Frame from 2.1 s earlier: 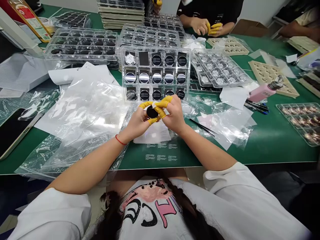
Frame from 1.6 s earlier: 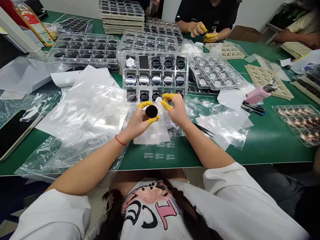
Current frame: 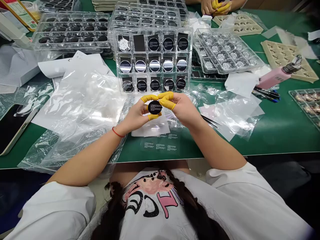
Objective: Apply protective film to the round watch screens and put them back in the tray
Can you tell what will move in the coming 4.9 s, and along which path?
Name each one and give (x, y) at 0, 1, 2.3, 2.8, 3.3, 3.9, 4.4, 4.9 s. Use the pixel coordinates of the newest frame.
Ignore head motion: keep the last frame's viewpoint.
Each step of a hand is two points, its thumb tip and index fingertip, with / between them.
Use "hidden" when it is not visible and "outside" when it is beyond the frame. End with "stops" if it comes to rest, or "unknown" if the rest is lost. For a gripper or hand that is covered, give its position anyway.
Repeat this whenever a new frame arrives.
round watch case with black back: (154, 107) (155, 108) (152, 105) (154, 109) (151, 106) (148, 101) (152, 107) (152, 111)
small white and yellow card: hidden hidden (166, 91) (157, 100) (158, 103) (167, 90) (172, 100) (172, 100)
left hand: (160, 117)/(156, 100) (161, 117)/(157, 100) (159, 114)/(153, 98) (160, 118)/(157, 102) (159, 114)/(154, 99) (156, 109)/(150, 94) (158, 113)/(156, 99) (152, 108)/(158, 106)
right hand: (158, 100)/(163, 106) (155, 102)/(159, 104) (170, 96)/(169, 96) (160, 101)/(162, 105) (159, 104)/(154, 105) (169, 93)/(166, 88) (150, 108)/(152, 108) (151, 112)/(150, 112)

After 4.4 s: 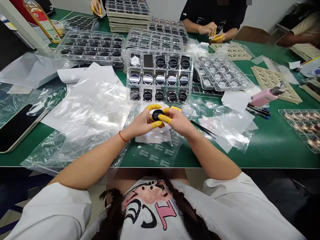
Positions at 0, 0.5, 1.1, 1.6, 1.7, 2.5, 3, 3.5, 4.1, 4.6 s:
round watch case with black back: (158, 115) (157, 119) (156, 119) (155, 121) (155, 120) (155, 120) (156, 121) (160, 80) (154, 69) (149, 61)
round watch case with white dial and black back: (135, 60) (135, 60) (135, 60) (135, 60) (135, 60) (135, 60) (135, 60) (135, 61) (134, 62) (150, 86)
left hand: (163, 121)/(161, 108) (158, 116)/(162, 115) (156, 113)/(162, 115) (158, 115)/(162, 116) (157, 112)/(161, 117) (158, 115)/(163, 115) (160, 116)/(162, 118) (148, 102)/(159, 111) (155, 109)/(160, 114) (157, 107)/(158, 105)
right hand: (156, 116)/(157, 117) (157, 120)/(155, 120) (155, 119)/(155, 119) (155, 121)/(154, 121) (155, 121)/(154, 121) (154, 120)/(153, 120) (154, 122)/(154, 120) (159, 84)/(158, 76) (137, 62)/(136, 59) (145, 88)/(143, 87)

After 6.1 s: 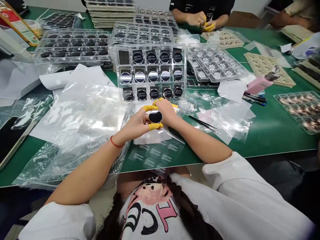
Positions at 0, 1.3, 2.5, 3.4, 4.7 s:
round watch case with white dial and black back: (155, 117) (151, 110) (154, 112) (156, 115) (154, 113)
left hand: (162, 125)/(158, 109) (161, 117)/(150, 105) (161, 120)/(154, 105) (162, 124)/(158, 107) (161, 121)/(155, 106)
right hand: (157, 107)/(154, 106) (164, 100)/(161, 100) (165, 101)/(166, 105) (158, 110)/(161, 113) (167, 106)/(168, 102)

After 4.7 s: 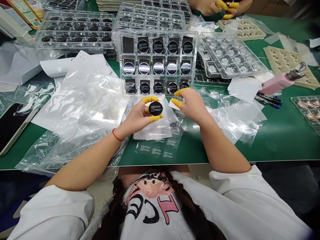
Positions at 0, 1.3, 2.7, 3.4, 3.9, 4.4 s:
round watch case with black back: (143, 46) (143, 46) hidden (140, 43) outside outside
round watch case with white dial and black back: (155, 109) (156, 112) (128, 45) (126, 45) outside (124, 4)
clear tray of black watch cases: (158, 65) (158, 65) (158, 65) (156, 65) outside (151, 17)
left hand: (163, 118)/(157, 101) (162, 121)/(160, 104) (157, 115)/(159, 105) (159, 109)/(157, 103) (160, 110)/(159, 105) (160, 112)/(160, 105)
right hand: (171, 102)/(173, 98) (162, 104)/(164, 107) (127, 38)/(126, 36) (187, 65)/(188, 75) outside (184, 20)/(184, 24)

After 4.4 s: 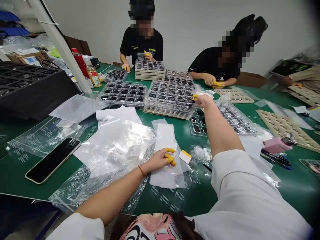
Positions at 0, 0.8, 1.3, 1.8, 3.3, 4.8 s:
clear tray of white watch dials: (238, 120) (230, 120) hidden hidden (173, 118) (175, 120)
silver watch case with white dial: hidden hidden hidden hidden (190, 138) (181, 153)
right hand: (192, 96)/(193, 97) (234, 122)/(239, 123) unknown

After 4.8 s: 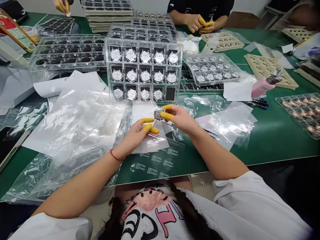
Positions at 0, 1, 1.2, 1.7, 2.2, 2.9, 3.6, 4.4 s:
clear tray of white watch dials: (144, 72) (145, 74) (140, 73) (227, 22) (221, 59) (225, 51) stops
silver watch case with white dial: (159, 115) (170, 98) (167, 99) (247, 71) (228, 75) hidden hidden hidden
round watch case with white dial: hidden hidden hidden hidden hidden hidden (172, 29) (182, 1)
left hand: (155, 124)/(154, 122) (152, 121)/(152, 118) (145, 117)/(147, 113) (150, 119)/(151, 114) (149, 118)/(151, 115) (150, 116)/(152, 113) stops
right hand: (160, 113)/(160, 110) (169, 88)/(171, 88) (169, 85)/(167, 88) (272, 47)/(264, 48) (241, 62)/(236, 63) (165, 54)/(163, 50) (169, 30)/(168, 27) outside/(167, 3)

